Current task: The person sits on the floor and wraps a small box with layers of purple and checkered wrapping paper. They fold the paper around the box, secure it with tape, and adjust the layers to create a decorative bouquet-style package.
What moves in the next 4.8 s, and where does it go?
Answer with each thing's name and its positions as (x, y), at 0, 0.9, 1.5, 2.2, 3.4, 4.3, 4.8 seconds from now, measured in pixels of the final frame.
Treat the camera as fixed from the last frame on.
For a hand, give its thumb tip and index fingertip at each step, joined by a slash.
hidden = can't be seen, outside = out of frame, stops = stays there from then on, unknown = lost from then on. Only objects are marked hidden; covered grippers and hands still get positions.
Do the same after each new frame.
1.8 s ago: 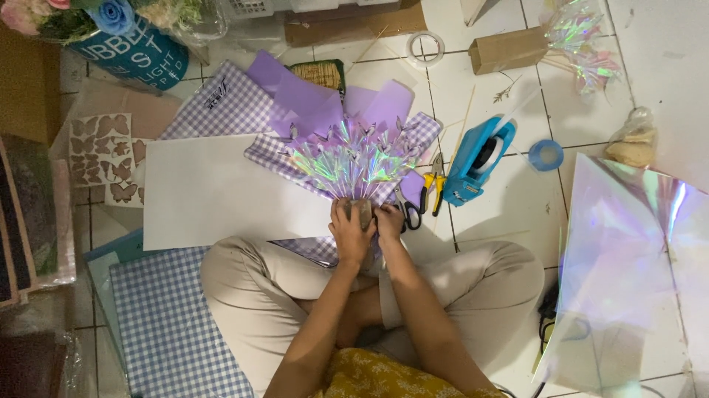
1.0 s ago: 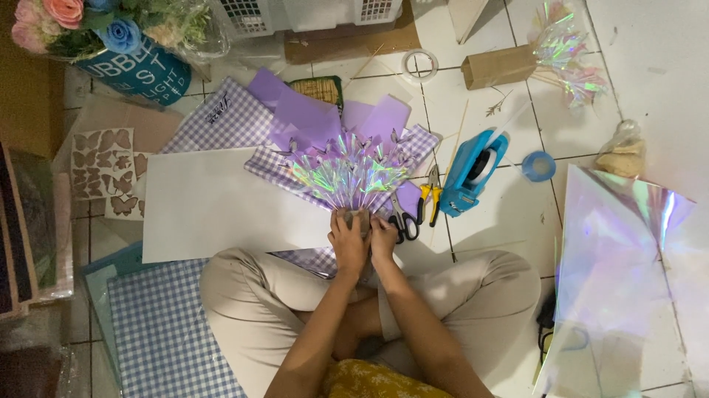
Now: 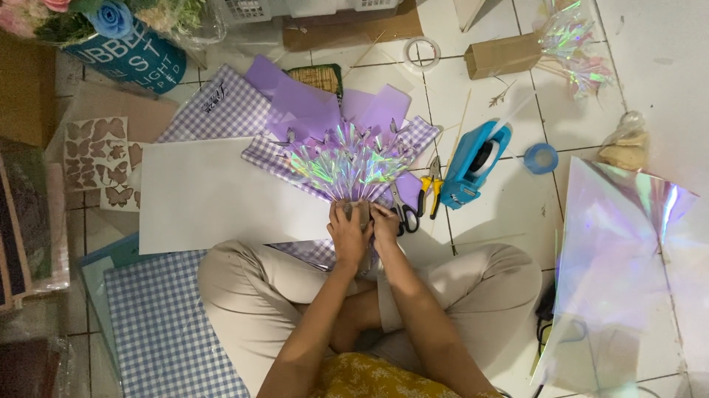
left hand: (372, 223)/(359, 209) (372, 225)/(360, 209) (372, 224)/(360, 207) (373, 225)/(360, 209) (371, 219)/(355, 208) (359, 212)/(350, 205) (356, 208)/(352, 206)

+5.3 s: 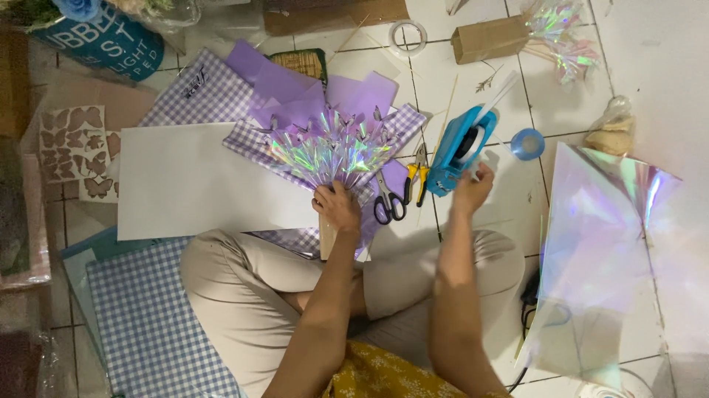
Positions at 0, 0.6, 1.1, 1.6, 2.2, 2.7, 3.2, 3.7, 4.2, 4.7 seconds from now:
left hand: (347, 192)/(341, 192) (349, 196)/(341, 190) (351, 192)/(344, 184) (353, 196)/(344, 185) (345, 193)/(334, 186) (337, 191)/(336, 192) (350, 197)/(335, 189) (350, 197)/(336, 193) (357, 204)/(340, 194) (340, 193)/(324, 195)
right hand: (468, 173)/(482, 165) (448, 189)/(446, 195) (451, 193)/(458, 188) (455, 186)/(458, 188) (357, 199)/(359, 195) (344, 194)/(347, 192) (356, 195)/(356, 192) (354, 196)/(353, 191) (356, 195)/(360, 196) (358, 195)/(363, 196)

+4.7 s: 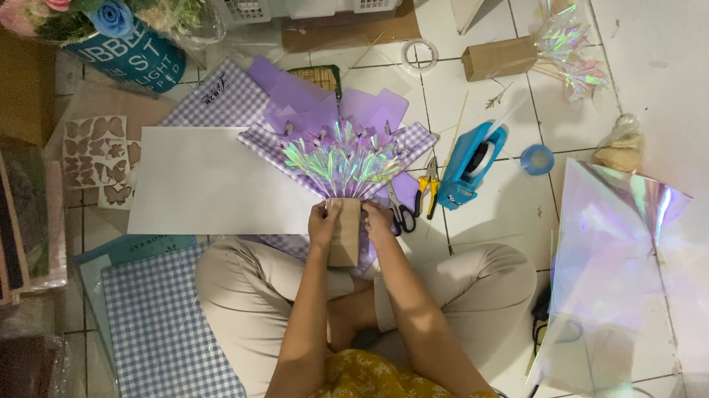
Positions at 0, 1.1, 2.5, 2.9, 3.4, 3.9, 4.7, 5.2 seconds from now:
iridescent bouquet with cardboard box base and purple checkered wrapping: (343, 166) (342, 166) (353, 164) (352, 167) (352, 167) (348, 163) (364, 152) (356, 152)
left hand: (342, 201)/(327, 203) (342, 202)/(329, 204) (347, 214)/(330, 207) (345, 217)/(329, 210) (347, 216)/(332, 209) (338, 209)/(329, 206) (347, 198)/(341, 193) (362, 199)/(335, 197)
right hand: (361, 204)/(365, 205) (362, 204)/(362, 205) (371, 209)/(371, 201) (372, 212)/(371, 199) (369, 209)/(367, 197) (366, 204)/(364, 195) (377, 196)/(377, 194) (366, 196)/(367, 193)

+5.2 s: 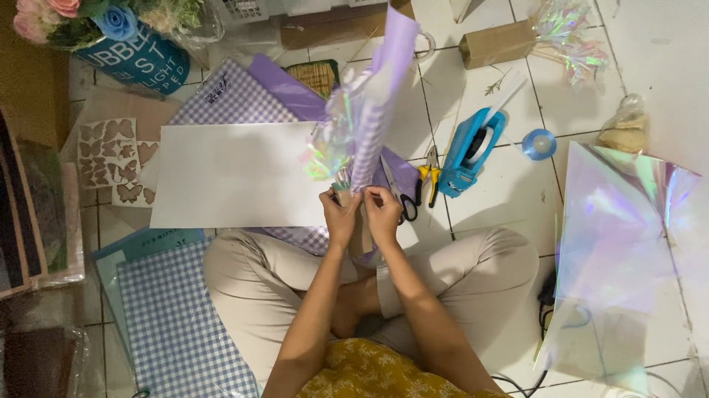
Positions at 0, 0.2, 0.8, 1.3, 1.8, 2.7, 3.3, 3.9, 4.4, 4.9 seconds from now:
iridescent bouquet with cardboard box base and purple checkered wrapping: (354, 147) (346, 146) (328, 143) (324, 142) (325, 144) (323, 143) (334, 142) (359, 142) (344, 154) (343, 153)
left hand: (362, 193)/(336, 192) (359, 192)/(336, 194) (348, 189)/(335, 195) (348, 192)/(336, 195) (351, 194)/(338, 197) (353, 194)/(338, 191) (355, 195)/(334, 194) (359, 194)/(322, 186) (347, 201)/(326, 195) (345, 199)/(337, 192)
right hand: (366, 190)/(366, 187) (361, 190)/(359, 187) (352, 190)/(350, 185) (352, 190)/(351, 188) (356, 190)/(354, 186) (362, 187)/(368, 181) (361, 195)/(358, 189) (360, 200)/(358, 189) (362, 192)/(366, 185) (360, 198)/(366, 183)

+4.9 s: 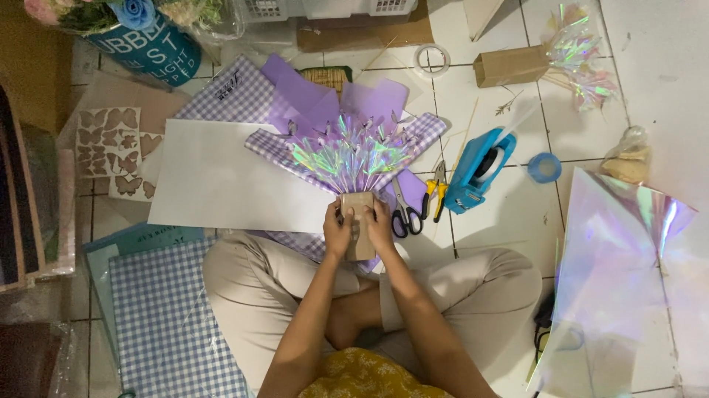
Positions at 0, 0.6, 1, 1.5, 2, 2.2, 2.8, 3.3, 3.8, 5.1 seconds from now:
iridescent bouquet with cardboard box base and purple checkered wrapping: (351, 161) (354, 161) (359, 156) (376, 153) (360, 145) (359, 148) (346, 159) (350, 163) stops
left hand: (351, 208)/(343, 201) (356, 211)/(339, 203) (369, 210)/(340, 196) (370, 209)/(360, 192) (354, 208)/(346, 195) (360, 211)/(342, 196) (346, 213)/(338, 202) (350, 216)/(350, 200) (350, 216)/(353, 199) (351, 216)/(356, 198)
right hand: (364, 208)/(371, 193) (367, 209)/(378, 195) (369, 208)/(376, 190) (376, 213)/(379, 196) (358, 220)/(365, 201) (358, 225)/(361, 203) (358, 208)/(360, 196) (358, 198)/(365, 199) (360, 197)/(367, 199) (473, 202)/(472, 205)

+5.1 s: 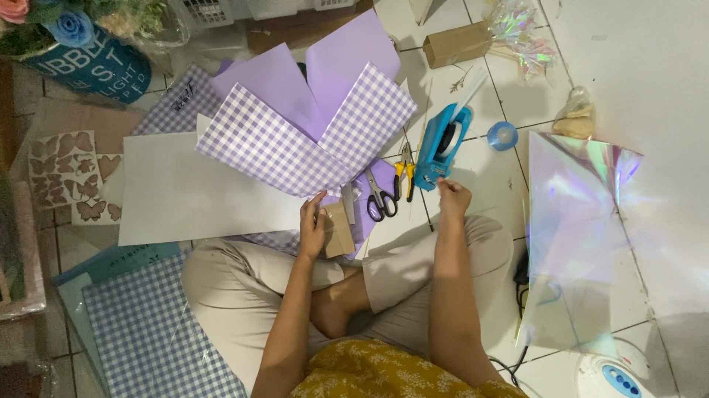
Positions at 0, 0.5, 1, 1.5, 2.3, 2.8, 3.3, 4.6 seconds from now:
iridescent bouquet with cardboard box base and purple checkered wrapping: (315, 155) (318, 156) (321, 157) (320, 158) (317, 159) (318, 156) (317, 155) (341, 140)
right hand: (439, 178)/(439, 181) (435, 178)/(436, 182) (344, 196)/(342, 193) (331, 193)/(334, 191) (329, 193)/(339, 194) (330, 195)/(340, 195) (337, 194)/(340, 191) (323, 210)/(348, 186)

